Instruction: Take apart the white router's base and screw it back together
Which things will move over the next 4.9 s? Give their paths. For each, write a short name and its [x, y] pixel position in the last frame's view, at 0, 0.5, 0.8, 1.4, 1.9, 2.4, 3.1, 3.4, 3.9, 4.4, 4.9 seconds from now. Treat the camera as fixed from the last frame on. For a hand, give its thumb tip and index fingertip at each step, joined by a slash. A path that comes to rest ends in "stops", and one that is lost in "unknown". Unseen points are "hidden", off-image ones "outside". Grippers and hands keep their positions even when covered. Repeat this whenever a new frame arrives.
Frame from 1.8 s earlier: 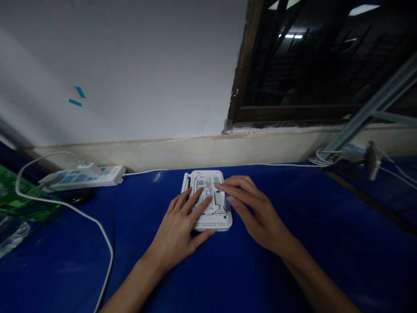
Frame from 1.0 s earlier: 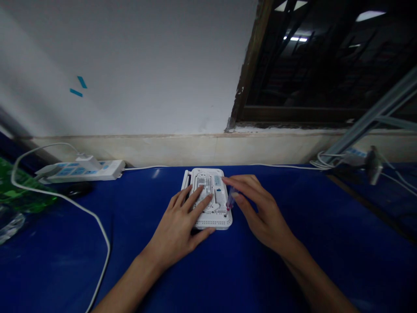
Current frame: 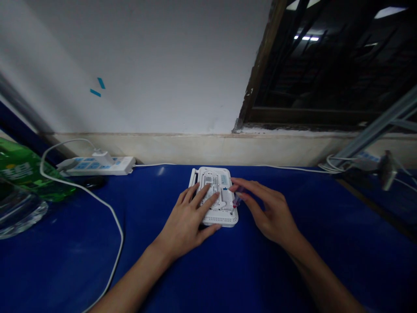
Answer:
right hand: [242, 196]/[232, 180] [239, 199]/[230, 182] [238, 198]/[228, 182] [244, 197]/[231, 181] [245, 194]/[234, 182] [240, 199]/[231, 186] [238, 202]/[231, 183] [233, 204]/[226, 191] [233, 204]/[224, 189] [241, 201]/[230, 185] [241, 202]/[229, 186]

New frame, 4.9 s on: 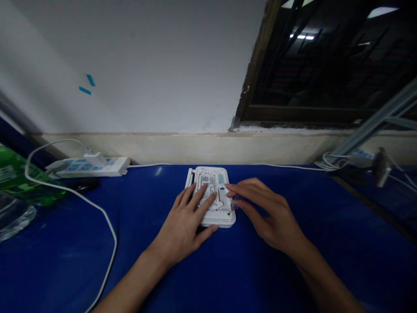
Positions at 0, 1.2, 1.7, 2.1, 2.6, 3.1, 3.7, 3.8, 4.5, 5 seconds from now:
white router: [210, 197] [210, 196] [211, 197] [210, 197] [210, 197] [211, 197] [208, 209] [208, 209] [210, 206] [207, 194]
small screwdriver with translucent handle: [234, 203] [233, 201] [232, 202] [235, 202] [233, 199] [235, 199] [235, 205] [237, 204] [230, 215] [234, 217]
left hand: [217, 226]/[218, 194] [216, 226]/[217, 194] [216, 227]/[217, 193] [216, 226]/[217, 194] [215, 226]/[224, 200] [217, 225]/[223, 198] [225, 256]/[223, 215] [224, 256]/[222, 214] [220, 246]/[225, 207] [218, 223]/[220, 204]
right hand: [238, 202]/[226, 186] [230, 204]/[226, 188] [230, 204]/[227, 192] [238, 200]/[228, 188] [233, 202]/[224, 189] [235, 209]/[227, 183] [229, 221]/[229, 186] [230, 221]/[230, 186] [231, 225]/[221, 204] [237, 224]/[226, 212]

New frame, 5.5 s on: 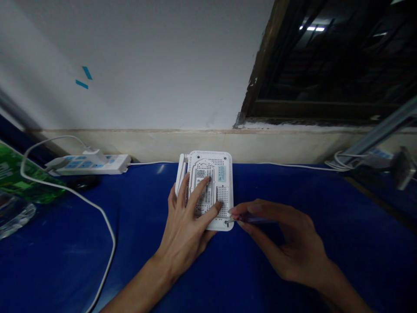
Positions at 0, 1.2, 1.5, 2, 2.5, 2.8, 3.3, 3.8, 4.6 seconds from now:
white router: [207, 191] [205, 200] [205, 200] [205, 200] [206, 201] [204, 199] [205, 192] [204, 192] [203, 198]
small screwdriver with translucent handle: [251, 219] [233, 207] [230, 201] [230, 205] [229, 207] [228, 212] [232, 209] [232, 211] [227, 208]
left hand: [214, 220]/[220, 204] [217, 232]/[217, 201] [219, 232]/[217, 200] [218, 231]/[218, 199] [211, 233]/[219, 202] [210, 232]/[218, 201] [205, 220]/[219, 202] [205, 220]/[219, 200] [209, 227]/[216, 198]
right hand: [248, 227]/[245, 213] [231, 217]/[226, 195] [229, 209]/[224, 186] [235, 205]/[222, 185] [233, 201]/[223, 188] [235, 214]/[222, 199] [245, 230]/[231, 207] [244, 239]/[230, 214] [227, 210]/[218, 194]

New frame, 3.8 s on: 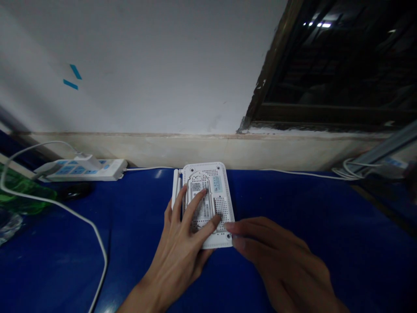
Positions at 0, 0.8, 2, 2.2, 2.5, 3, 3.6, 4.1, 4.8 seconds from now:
left hand: [205, 237]/[221, 217] [210, 244]/[217, 212] [215, 246]/[221, 214] stops
right hand: [249, 270]/[235, 245] [231, 234]/[220, 217] [235, 228]/[226, 218] [243, 226]/[226, 211] [243, 221]/[231, 206] [246, 226]/[230, 206] [237, 233]/[226, 222] [237, 229]/[228, 219] [240, 228]/[227, 212]

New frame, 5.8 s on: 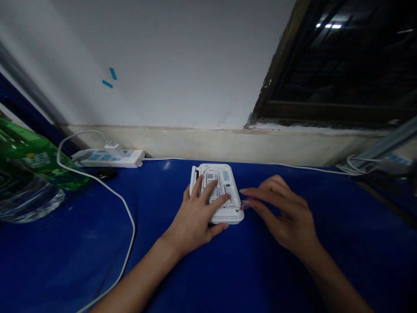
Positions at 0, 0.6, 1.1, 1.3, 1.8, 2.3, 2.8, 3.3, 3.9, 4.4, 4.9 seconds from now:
white router: [216, 194] [217, 193] [217, 193] [217, 193] [216, 193] [217, 193] [222, 203] [219, 202] [216, 200] stops
small screwdriver with translucent handle: [245, 204] [244, 202] [245, 201] [244, 200] [244, 199] [247, 201] [274, 184] [257, 195] [259, 202] [254, 205] [256, 205]
left hand: [226, 225]/[230, 195] [225, 223]/[230, 195] [224, 223]/[230, 194] [224, 223]/[231, 193] [225, 223]/[231, 194] [226, 223]/[231, 195] [234, 232]/[213, 224] [223, 237]/[234, 197] [228, 226]/[234, 201] stops
right hand: [249, 201]/[241, 190] [247, 201]/[237, 186] [245, 202]/[235, 184] [243, 201]/[234, 186] [243, 206]/[234, 185] [240, 208]/[239, 182] [255, 193]/[277, 163] [250, 206]/[254, 179] [262, 201]/[252, 182] [257, 203]/[249, 189] [255, 203]/[249, 190]

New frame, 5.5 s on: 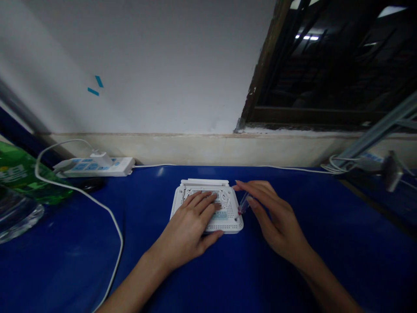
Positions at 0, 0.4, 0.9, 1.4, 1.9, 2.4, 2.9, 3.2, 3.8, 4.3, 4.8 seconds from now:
left hand: [222, 232]/[222, 210] [221, 233]/[217, 213] [221, 232]/[218, 207] [222, 233]/[211, 210] [224, 236]/[213, 209] [225, 235]/[215, 208] [223, 234]/[218, 210] [222, 233]/[217, 209] [222, 235]/[213, 193] [214, 235]/[210, 188] [213, 226]/[207, 186]
right hand: [248, 202]/[236, 185] [246, 205]/[235, 187] [248, 204]/[238, 189] [242, 211]/[236, 198] [246, 208]/[238, 193] [246, 207]/[234, 188] [251, 203]/[238, 186] [247, 207]/[236, 190] [246, 208]/[232, 193] [248, 208]/[237, 194] [252, 208]/[239, 191]

